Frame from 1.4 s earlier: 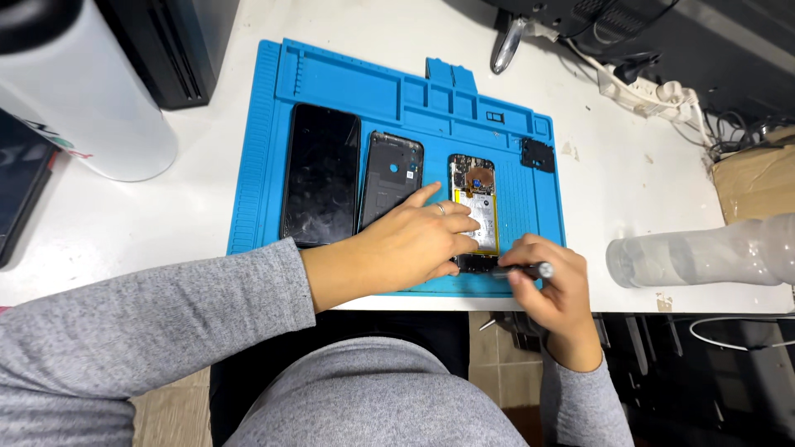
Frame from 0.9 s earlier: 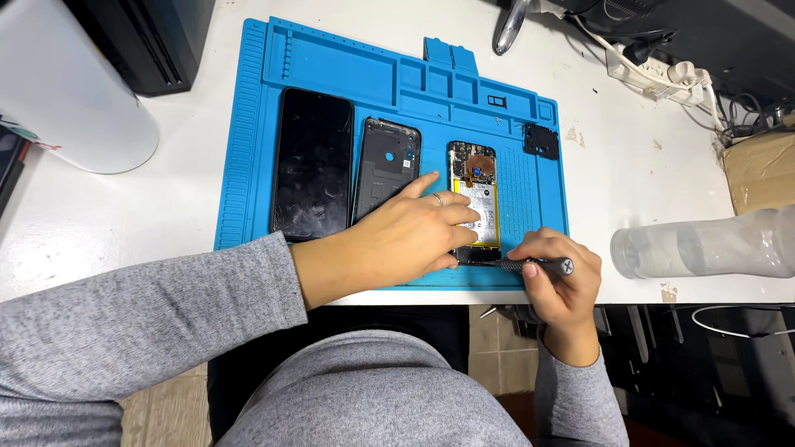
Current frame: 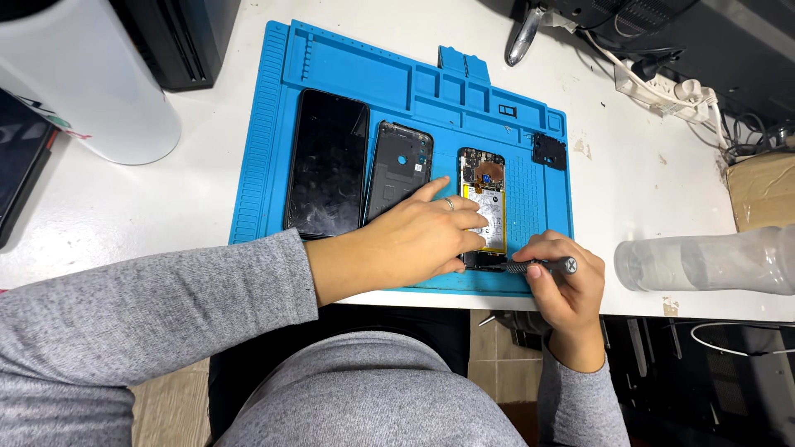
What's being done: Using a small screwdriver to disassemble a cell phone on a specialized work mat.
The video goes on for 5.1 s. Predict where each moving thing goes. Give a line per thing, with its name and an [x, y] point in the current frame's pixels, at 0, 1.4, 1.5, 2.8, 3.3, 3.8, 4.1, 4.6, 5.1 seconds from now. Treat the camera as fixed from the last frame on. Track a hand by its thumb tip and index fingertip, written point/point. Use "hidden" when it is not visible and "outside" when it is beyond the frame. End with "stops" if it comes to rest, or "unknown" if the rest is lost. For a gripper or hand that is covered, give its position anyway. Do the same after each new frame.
small metal precision screwdriver: [534, 267] [539, 255] [536, 256] [525, 274] [600, 238] [596, 267] [592, 272] [592, 270] [592, 263]
left hand: [456, 268]/[474, 247] [457, 267]/[474, 246] [457, 268]/[473, 247] [456, 269]/[473, 247] [452, 271]/[472, 248] [487, 162]/[493, 159] [507, 126]/[497, 136] [515, 123]/[512, 133] [508, 243]/[511, 242]
right hand: [530, 259]/[516, 256] [528, 241]/[521, 255] [522, 242]/[513, 250] [515, 271]/[495, 267] [623, 230]/[580, 246] [618, 262]/[574, 266] [611, 266]/[567, 270] [607, 261]/[565, 267] [610, 256]/[569, 262]

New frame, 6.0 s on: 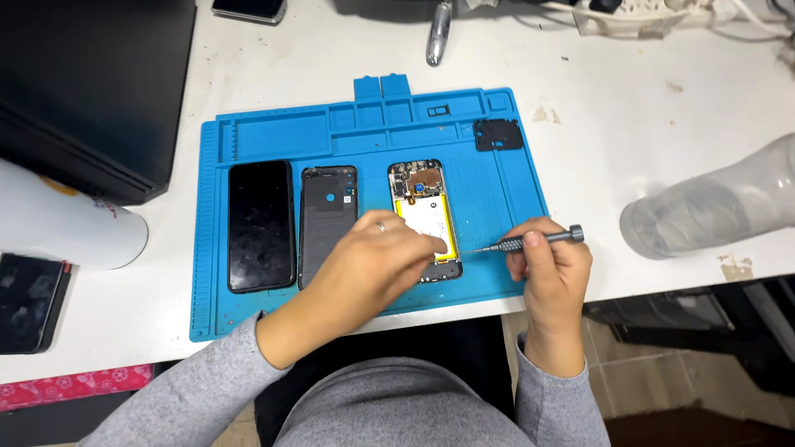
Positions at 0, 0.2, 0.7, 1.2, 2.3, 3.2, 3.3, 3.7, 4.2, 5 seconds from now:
left hand: [425, 260]/[442, 253] [439, 270]/[449, 273] [436, 265]/[442, 270] [434, 260]/[425, 268] [440, 244]/[442, 239] [443, 280]/[440, 277] [444, 279]/[441, 278] [443, 275]/[441, 276] [442, 276]/[436, 279] [437, 281]/[447, 272]
right hand: [530, 230]/[504, 247] [527, 230]/[503, 247] [527, 233]/[504, 249] [529, 235]/[506, 248] [521, 249]/[501, 242] [542, 243]/[515, 238] stops

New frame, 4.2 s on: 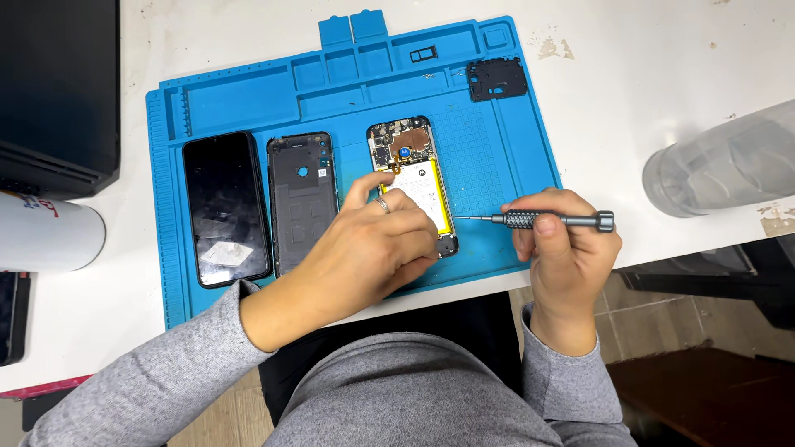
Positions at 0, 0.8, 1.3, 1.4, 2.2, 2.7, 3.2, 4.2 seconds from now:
small metal precision screwdriver: [537, 220] [535, 220] [537, 214] [547, 209] [496, 223] [492, 221] [491, 221] [477, 233]
left hand: [433, 254]/[426, 258] [427, 260]/[437, 250] [412, 255]/[427, 251] [410, 257]/[424, 253] [388, 254]/[406, 252] [388, 251]/[400, 253] stops
right hand: [542, 215]/[512, 210] [544, 216]/[511, 210] [545, 208]/[515, 204] [554, 207]/[526, 196] [480, 224]/[476, 219] [477, 223]/[468, 220] [475, 224]/[467, 220] [467, 230]/[463, 217]

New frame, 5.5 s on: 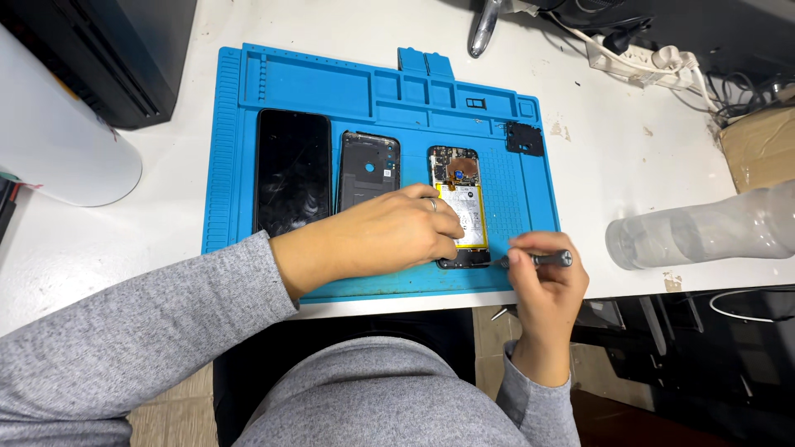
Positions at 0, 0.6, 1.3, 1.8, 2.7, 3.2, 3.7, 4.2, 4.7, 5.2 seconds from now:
small metal precision screwdriver: [534, 261] [534, 260] [518, 248] [526, 255] [525, 255] [523, 250] [524, 264] [525, 259] [528, 265] [517, 265]
left hand: [440, 254]/[450, 256] [441, 256]/[451, 258] [440, 256]/[448, 259] [442, 257]/[451, 261] [440, 254]/[449, 259] [441, 252]/[449, 257] [441, 253]/[448, 256] [440, 253]/[447, 257] [439, 251]/[445, 255] [435, 261]/[432, 262]
right hand: [514, 248]/[517, 249] [511, 241]/[511, 247] [501, 238]/[497, 237] [504, 242]/[510, 266] [514, 253]/[505, 242] [506, 243]/[512, 254] [508, 256]/[506, 254] [510, 261]/[498, 256] [509, 251]/[520, 273] [513, 268]/[493, 264]

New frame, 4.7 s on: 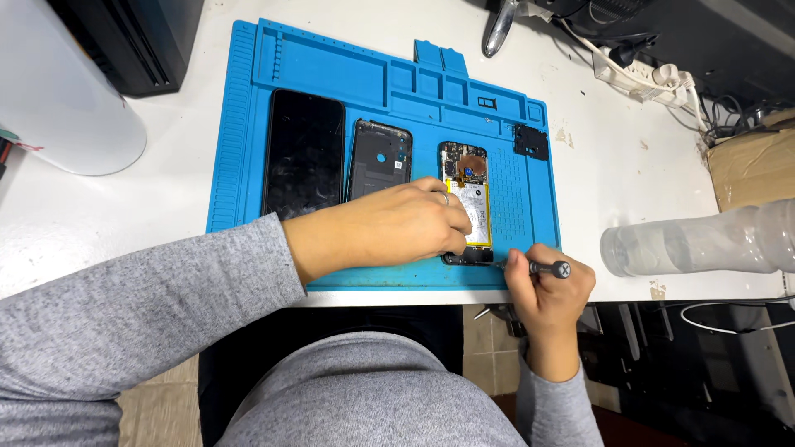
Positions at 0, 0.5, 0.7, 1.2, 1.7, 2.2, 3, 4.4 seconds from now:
small metal precision screwdriver: [532, 267] [525, 267] [530, 259] [533, 257] [535, 251] [533, 276] [541, 257] [533, 268]
right hand: [515, 252]/[522, 275] [521, 270]/[500, 264] [516, 256]/[507, 256] [514, 251]/[507, 238] [511, 249]/[519, 256] [522, 269]/[499, 262] [536, 251]/[517, 251] [516, 261]/[500, 261]

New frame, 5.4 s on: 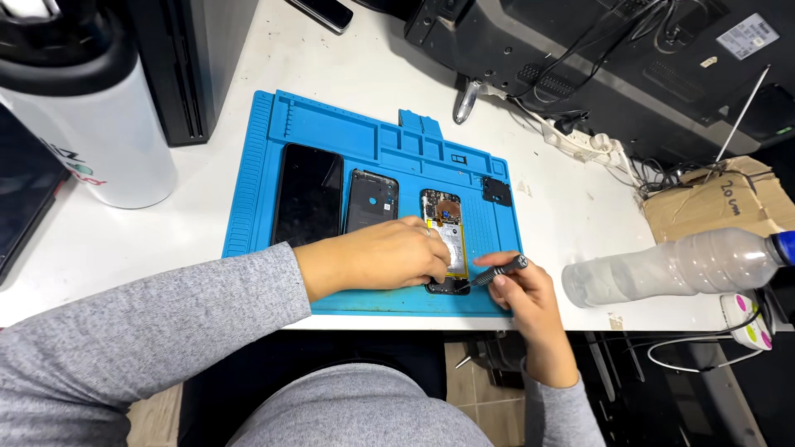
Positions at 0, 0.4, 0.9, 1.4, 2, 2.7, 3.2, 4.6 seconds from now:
small metal precision screwdriver: [494, 273] [502, 285] [505, 278] [499, 281] [505, 287] [491, 286] [542, 283] [528, 288]
left hand: [426, 282]/[434, 281] [426, 280]/[435, 281] [427, 281]/[435, 281] [428, 281]/[435, 280] [426, 281]/[436, 282] [426, 281]/[431, 283] [441, 225]/[439, 223] [467, 175]/[460, 179]
right hand: [498, 276]/[481, 264] [486, 273]/[489, 285] [502, 276]/[480, 278] [487, 269]/[482, 273] [486, 273]/[490, 295] [477, 273]/[489, 305] [552, 273]/[532, 303] [532, 279]/[517, 296]

